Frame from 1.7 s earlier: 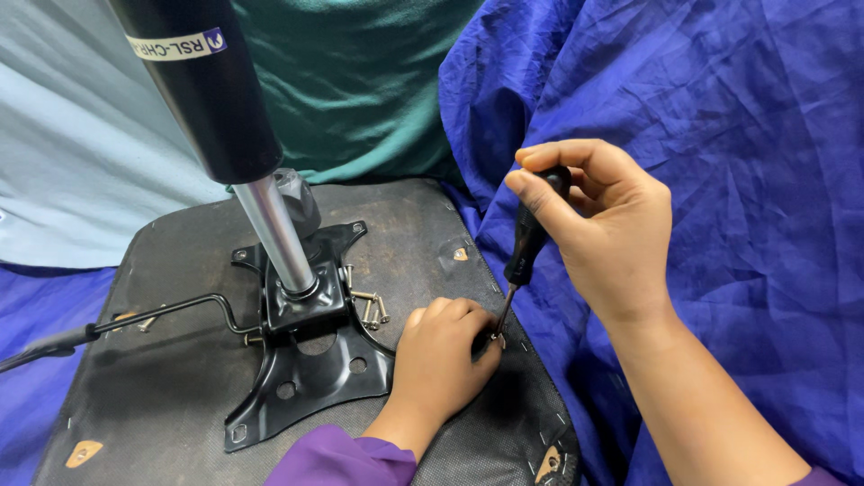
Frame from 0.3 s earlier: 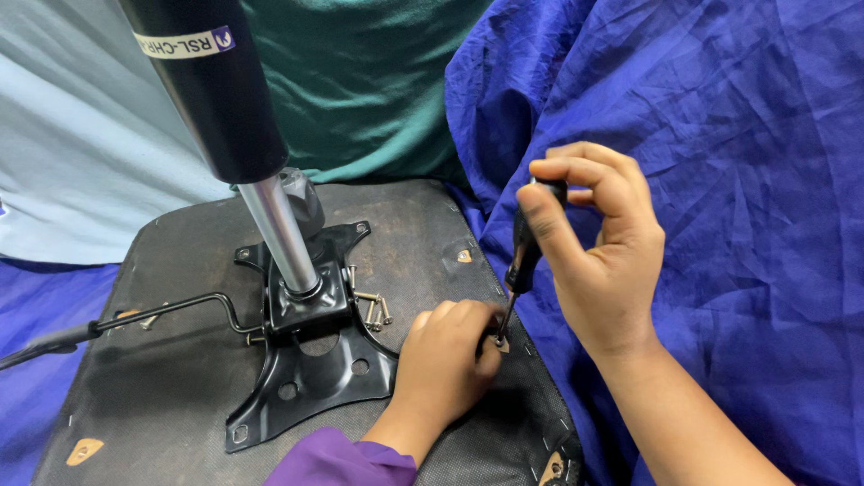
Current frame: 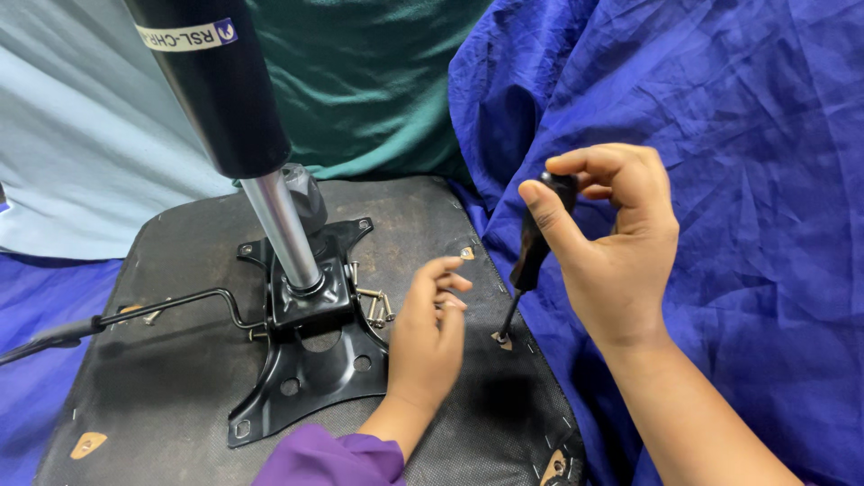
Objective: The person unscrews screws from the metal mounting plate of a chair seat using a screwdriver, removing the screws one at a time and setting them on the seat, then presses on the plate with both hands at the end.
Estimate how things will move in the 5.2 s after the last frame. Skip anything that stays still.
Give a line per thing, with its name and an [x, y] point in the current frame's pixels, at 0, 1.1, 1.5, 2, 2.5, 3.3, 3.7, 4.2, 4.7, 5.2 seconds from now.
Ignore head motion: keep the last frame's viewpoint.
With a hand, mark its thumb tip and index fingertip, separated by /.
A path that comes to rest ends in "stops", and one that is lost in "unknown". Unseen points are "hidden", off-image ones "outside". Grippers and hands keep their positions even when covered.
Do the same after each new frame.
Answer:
left hand: [451, 302]/[455, 262] [450, 295]/[460, 275] [451, 296]/[461, 277] [454, 300]/[463, 281] [455, 299]/[466, 281] [488, 333]/[491, 302] [504, 348]/[496, 320] [499, 346]/[494, 328] stops
right hand: [530, 178]/[556, 156] [570, 187]/[559, 154] [551, 188]/[554, 152] [540, 203]/[542, 160] [544, 199]/[545, 162] [545, 197]/[550, 151] [544, 197]/[542, 169] [535, 190]/[542, 162] [523, 200]/[538, 167] [522, 201]/[536, 172]

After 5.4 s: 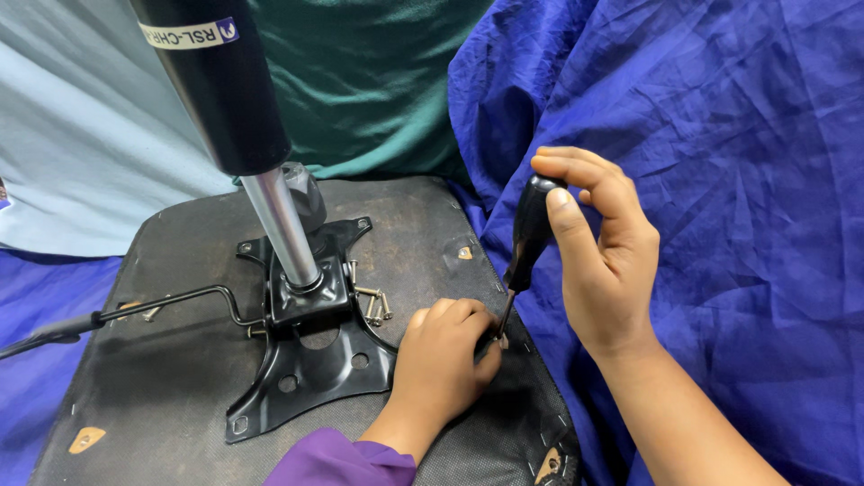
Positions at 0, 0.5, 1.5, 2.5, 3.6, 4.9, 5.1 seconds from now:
black-handled screwdriver: [527, 248] [529, 250] [521, 252] [508, 246] [522, 242] [516, 242] [522, 247]
right hand: [548, 195]/[546, 167] [549, 184]/[546, 168] [513, 197]/[536, 174] [500, 208]/[503, 163] [542, 181]/[527, 138] [522, 195]/[528, 151] [504, 207]/[529, 164]

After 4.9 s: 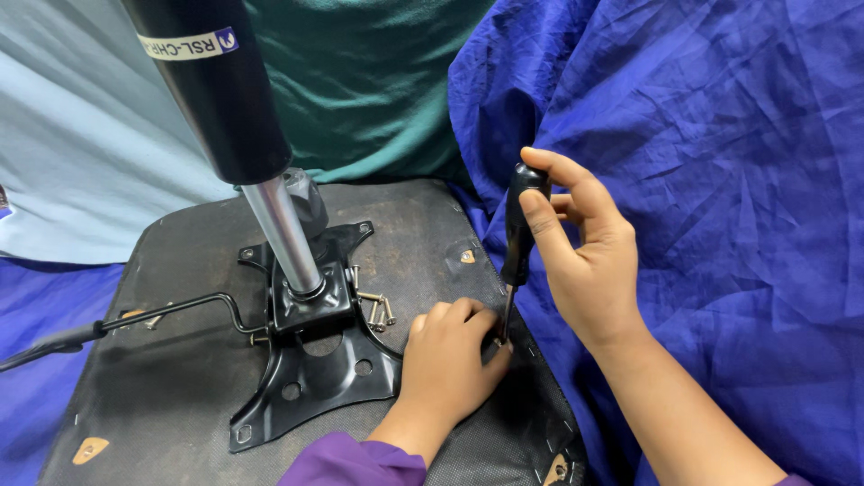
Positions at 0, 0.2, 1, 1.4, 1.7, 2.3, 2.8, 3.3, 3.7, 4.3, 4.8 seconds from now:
black-handled screwdriver: [518, 246] [524, 251] [519, 248] [541, 246] [532, 239] [507, 252] [510, 253] [526, 252] [528, 251] [516, 257] [515, 251]
left hand: [508, 349]/[494, 326] [508, 347]/[491, 333] [500, 349]/[487, 339] [498, 344]/[488, 337] [459, 317]/[479, 308] [427, 294]/[453, 287] [439, 301]/[463, 293] [452, 300]/[470, 293] [459, 302]/[472, 291] [459, 306]/[472, 296] [463, 310]/[474, 299]
right hand: [523, 199]/[529, 155] [506, 211]/[531, 167] [540, 190]/[526, 156] [540, 186]/[566, 152] [570, 178]/[557, 147] [528, 194]/[513, 165] [522, 193]/[527, 172] [539, 180]/[555, 170] [533, 177]/[556, 171] [513, 191]/[534, 179] [524, 184]/[528, 168]

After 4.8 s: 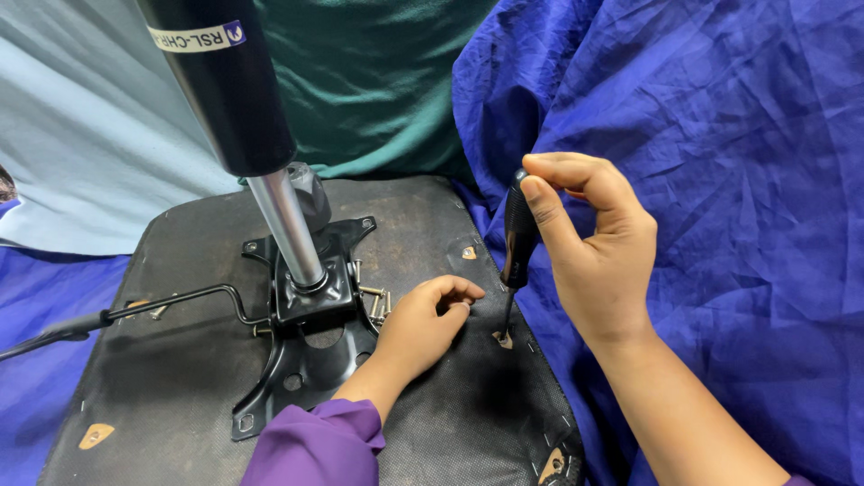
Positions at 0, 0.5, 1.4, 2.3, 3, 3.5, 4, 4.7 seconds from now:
black-handled screwdriver: [518, 247] [515, 244] [509, 254] [483, 253] [488, 245] [485, 246] [523, 256] [556, 260]
left hand: [465, 306]/[477, 296] [466, 308]/[477, 296] [471, 330]/[481, 313] [481, 354]/[490, 330] [503, 340]/[497, 327] [494, 337]/[494, 333] [499, 336]/[500, 325] [501, 335]/[492, 324]
right hand: [528, 180]/[532, 165] [528, 190]/[524, 157] [480, 204]/[503, 170] [488, 195]/[471, 174] [489, 179]/[487, 155] [474, 184]/[484, 166] [516, 181]/[542, 195] [601, 205]/[591, 171]

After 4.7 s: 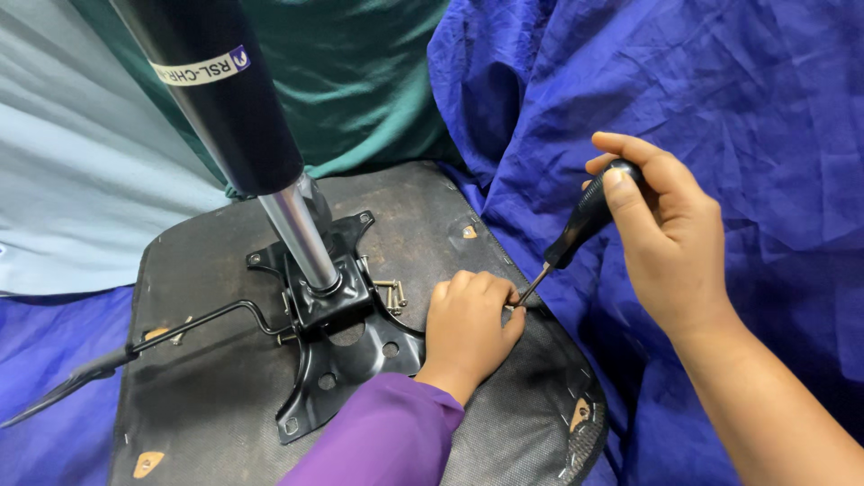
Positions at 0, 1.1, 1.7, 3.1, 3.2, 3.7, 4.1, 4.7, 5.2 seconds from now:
black-handled screwdriver: [575, 231] [530, 246] [503, 241] [527, 241] [528, 245] [517, 239] [523, 232] [521, 228] [532, 227]
right hand: [612, 174]/[597, 144] [511, 191]/[529, 159] [486, 197]/[502, 166] [520, 184]/[533, 153] [516, 187]/[535, 166] [529, 174]/[520, 154] [535, 165]/[518, 152] [515, 174]/[526, 147] [551, 164]/[539, 143]

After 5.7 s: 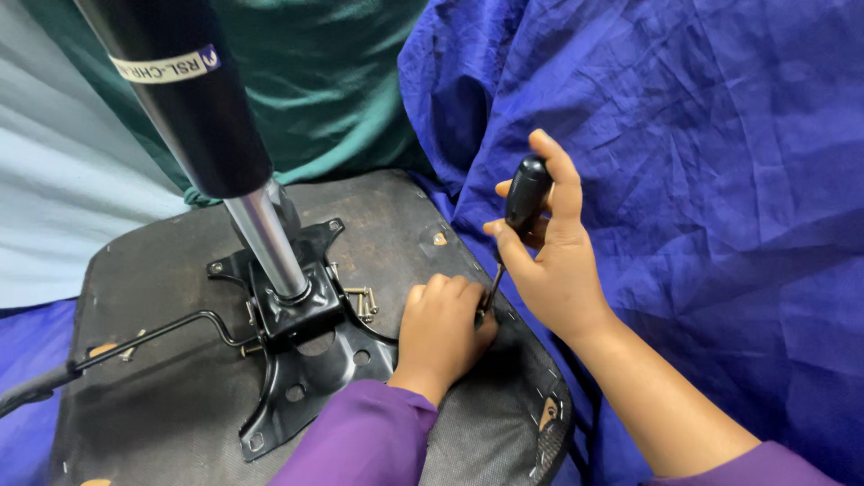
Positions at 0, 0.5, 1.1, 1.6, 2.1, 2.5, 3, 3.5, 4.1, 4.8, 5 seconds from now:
black-handled screwdriver: [514, 227] [529, 198] [454, 255] [401, 247] [428, 272] stops
left hand: [489, 315]/[482, 300] [521, 323]/[497, 300] [474, 298]/[466, 279] [414, 328]/[415, 310] [426, 360]/[397, 327] [404, 339]/[395, 325] [384, 340]/[392, 325] [384, 332]/[390, 335] [380, 334]/[393, 331] [365, 309]/[283, 293] [363, 305]/[268, 281]
right hand: [497, 229]/[542, 141] [515, 175]/[567, 119] [437, 253]/[426, 216] [394, 289]/[375, 269] [392, 314]/[381, 298] [414, 310]/[413, 298] [425, 362]/[414, 327] [430, 366]/[413, 339] [427, 340]/[409, 314] [425, 345]/[416, 336] [419, 364]/[415, 339]

